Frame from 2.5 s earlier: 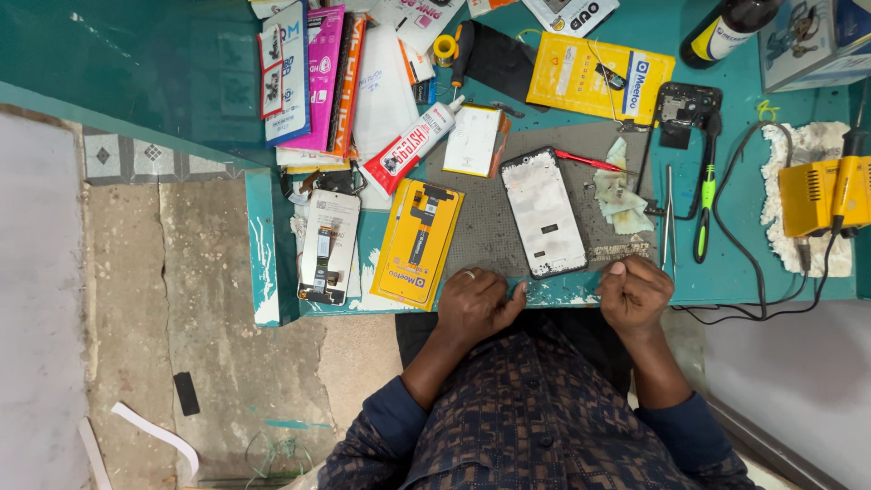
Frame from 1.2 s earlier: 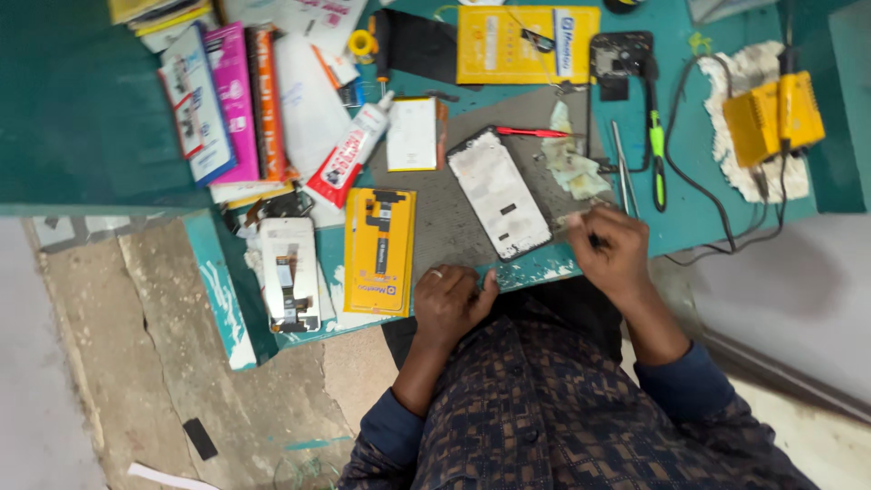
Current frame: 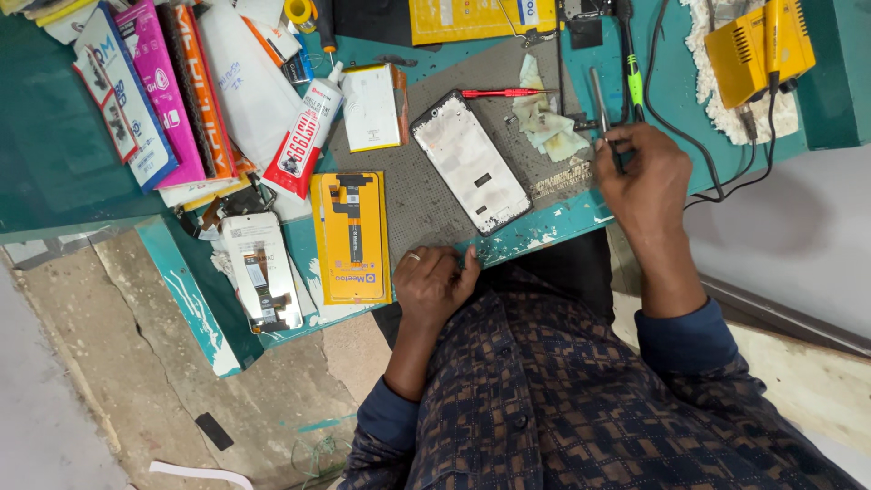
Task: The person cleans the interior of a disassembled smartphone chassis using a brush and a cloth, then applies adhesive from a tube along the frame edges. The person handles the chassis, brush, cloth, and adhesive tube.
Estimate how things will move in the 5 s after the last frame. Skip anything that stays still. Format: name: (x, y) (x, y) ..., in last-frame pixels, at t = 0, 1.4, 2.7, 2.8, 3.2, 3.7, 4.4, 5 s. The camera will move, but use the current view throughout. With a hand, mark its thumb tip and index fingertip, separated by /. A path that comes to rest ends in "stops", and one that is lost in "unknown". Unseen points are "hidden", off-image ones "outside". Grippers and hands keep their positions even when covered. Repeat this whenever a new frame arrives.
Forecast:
smartphone chassis: (471, 163) (471, 163) (477, 180) (476, 185) (475, 189) (482, 211) (480, 267) (490, 283)
green and black toothbrush: (633, 75) (633, 75) (633, 75) (633, 75) (633, 75) (633, 75) (605, 119) (569, 174)
metal tweezers: (603, 120) (588, 135) stops
left hand: (469, 245)/(454, 268) (426, 184)/(389, 169) (426, 160)/(431, 160) (428, 165)/(433, 165) (425, 174)/(429, 171) (426, 195)/(422, 196) (446, 215)/(440, 212) (466, 223)/(459, 217)
right hand: (606, 144)/(616, 140) (521, 185)/(530, 160) (492, 243)/(508, 180) (484, 244)/(498, 177) (487, 243)/(499, 187) (496, 273)/(523, 209) (649, 57)/(640, 37) (498, 220)/(495, 197)

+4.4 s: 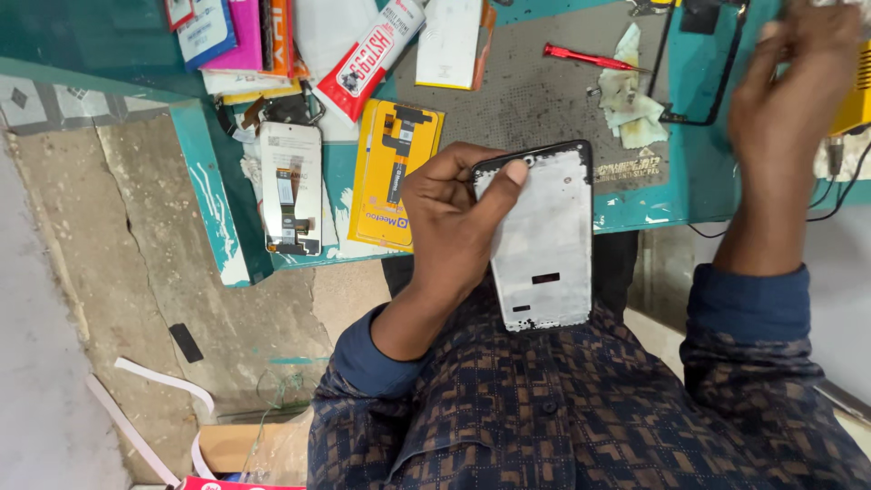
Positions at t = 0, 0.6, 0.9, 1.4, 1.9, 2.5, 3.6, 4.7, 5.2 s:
smartphone chassis: (540, 235) (547, 255) (548, 249) (561, 267) (568, 277) (574, 283) (594, 291) (606, 290) (592, 221)
green and black toothbrush: (725, 111) (695, 149) (676, 142) (709, 147) (690, 183) (707, 193) (732, 200) (761, 192) (724, 168)
left hand: (519, 170)/(512, 165) (539, 184)/(533, 176) (533, 181)/(527, 174) (549, 203)/(543, 196) (568, 212)/(561, 211) (570, 217)/(564, 216) (596, 226)/(587, 224) (601, 225)/(592, 224) (573, 185)/(568, 163)
right hand: (770, 54)/(770, 29) (588, 186)/(595, 158) (640, 184)/(648, 156) (617, 183)/(618, 153) (591, 200)/(596, 177) (610, 211)/(605, 184) (627, 231)/(628, 203) (644, 246)/(647, 193) (638, 192)/(677, 165)

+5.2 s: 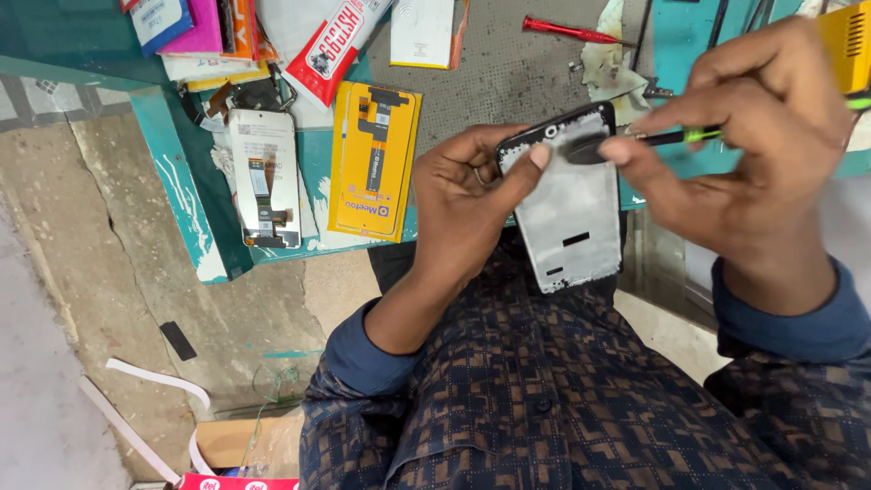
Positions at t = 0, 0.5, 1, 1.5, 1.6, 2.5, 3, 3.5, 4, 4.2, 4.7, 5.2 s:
smartphone chassis: (566, 199) (569, 203) (567, 203) (559, 196) (557, 199) (539, 171) (505, 131) (528, 143) (495, 115) (470, 108) (477, 112) (526, 169)
green and black toothbrush: (708, 133) (667, 137) (667, 125) (711, 87) (654, 107) (741, 87) (679, 192) (598, 167) (565, 186) (605, 215) (660, 204) (737, 113)
left hand: (543, 159)/(538, 134) (552, 177)/(544, 129) (555, 165)/(550, 121) (547, 161)/(539, 118) (542, 163)/(536, 121) (521, 133)/(510, 96) (471, 109)/(450, 72) (500, 117)/(484, 77) (446, 95)/(440, 67) (400, 88)/(385, 55) (399, 91)/(392, 58) (465, 131)/(455, 101)
right hand: (614, 164)/(655, 132) (599, 143)/(644, 127) (580, 152)/(632, 127) (566, 142)/(618, 120) (560, 139)/(612, 116) (713, 66)/(733, 59) (610, 168)/(636, 172) (535, 127)/(561, 127) (485, 171)/(511, 160) (526, 204)/(546, 195) (610, 164)/(630, 168) (723, 88)/(718, 49)

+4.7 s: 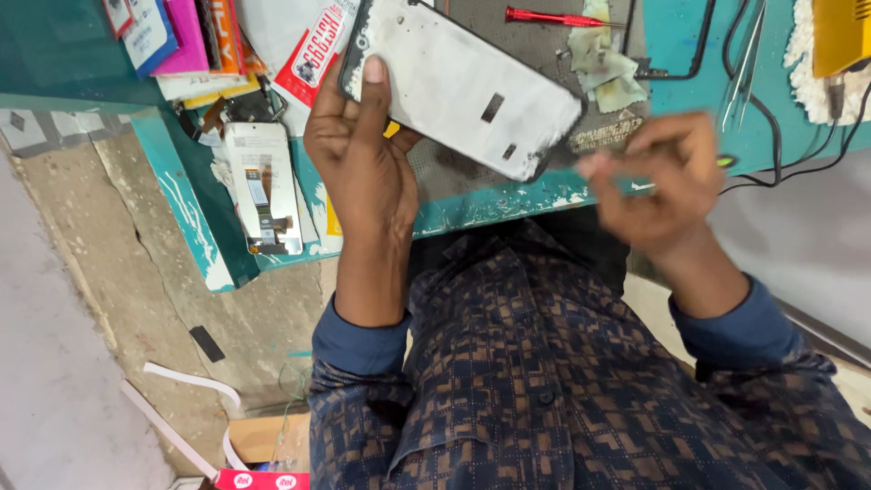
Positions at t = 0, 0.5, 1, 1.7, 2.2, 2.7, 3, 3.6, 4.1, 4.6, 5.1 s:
smartphone chassis: (463, 86) (517, 142) (523, 172) (463, 128) (462, 121) (475, 116) (491, 127) (505, 117) (503, 113) (513, 113) (519, 108)
green and black toothbrush: (651, 161) (741, 61) outside stops
left hand: (379, 70)/(371, 37) (449, 106)/(438, 76) (476, 146)/(461, 116) (396, 72)/(379, 20) (390, 64)/(373, 10) (395, 49)/outside (385, 24)/outside (414, 23)/outside (430, 21)/outside (444, 23)/outside (453, 25)/outside
right hand: (609, 130)/(630, 133) (731, 39)/outside (537, 161)/(540, 157) (479, 101)/(466, 72) (474, 81)/(458, 38) (507, 76)/(479, 18) (536, 83)/(499, 12) (533, 73)/(506, 34) (529, 61)/(496, 6) (543, 65)/(501, 1) (561, 64)/(532, 17)

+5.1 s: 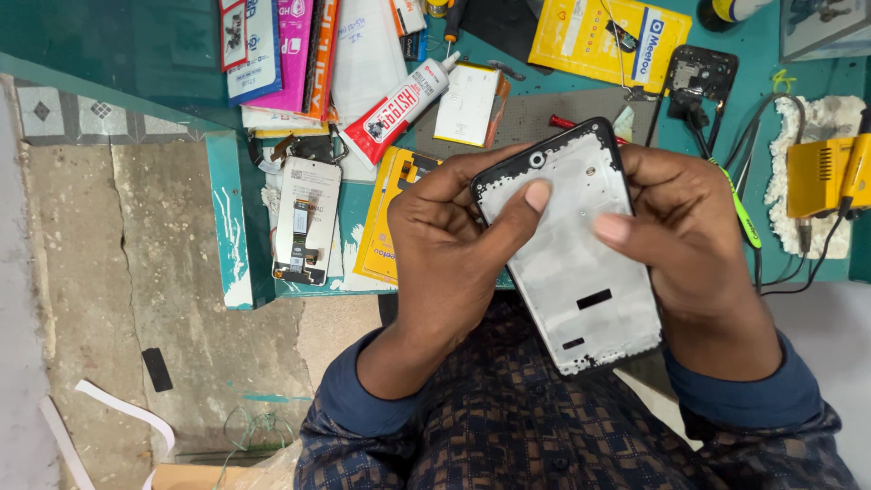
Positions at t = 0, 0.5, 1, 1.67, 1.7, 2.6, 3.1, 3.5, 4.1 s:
smartphone chassis: (570, 249) (578, 250) (560, 224) (566, 219) (567, 221) (573, 204) (574, 206) (552, 232) (544, 214)
left hand: (540, 193)/(529, 152) (546, 196)/(537, 155) (525, 176)/(510, 136) (533, 173)/(515, 133) (536, 174)/(520, 137) (565, 193)/(548, 158) (545, 177)/(527, 136) (518, 196)/(509, 169) (514, 194)/(509, 179)
right hand: (602, 226)/(582, 187) (594, 223)/(584, 190) (600, 260)/(642, 142) (606, 269)/(620, 238) (615, 258)/(628, 238) (584, 231)/(609, 207) outside/(796, 196) (563, 287)/(607, 172) (539, 263)/(551, 208)

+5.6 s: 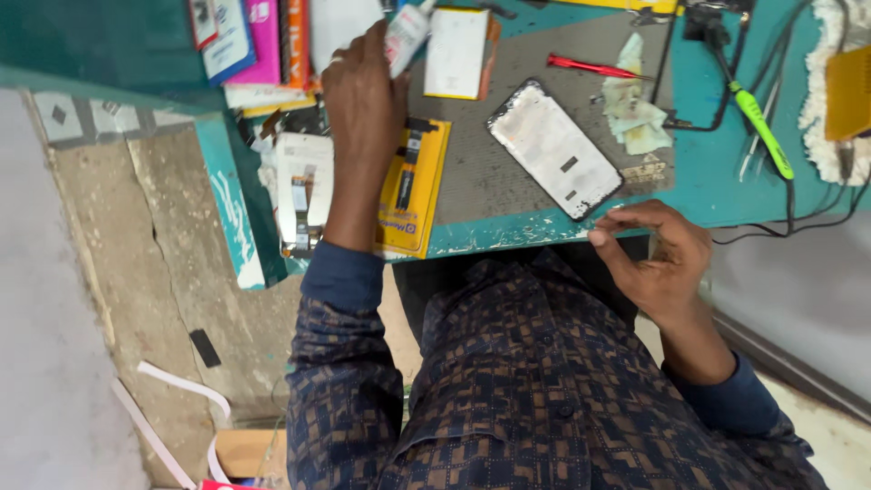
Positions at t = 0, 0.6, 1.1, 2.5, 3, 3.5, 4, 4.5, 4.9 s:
red and white adhesive tube: (401, 44) (478, 183) (421, 220) (542, 176) (578, 157) (657, 129) (667, 116) (646, 136) (617, 143)
small white tube cap: (429, 5) (431, 113) (370, 166) (482, 105) (519, 87) (500, 17) (507, 8) stops
stained pale green cloth: (633, 106) (626, 90) (640, 22) (368, 33) (368, 33) (368, 33) (367, 15) (364, 12) (417, 81)
left hand: (404, 76)/(376, 15) (471, 205)/(460, 148) (422, 231)/(406, 186) (480, 116)/(497, 88) (513, 94)/(527, 68) (516, 12)/outside (362, 16)/(349, 19) (347, 7)/(343, 13) (388, 78)/(383, 67)
right hand: (595, 227)/(616, 210) (619, 119)/(635, 89) (637, 43)/(640, 26) (583, 227)/(568, 191) (612, 209)/(597, 175) (680, 189)/(671, 155) (679, 186)/(663, 159) (668, 203)/(651, 176) (652, 209)/(631, 184)

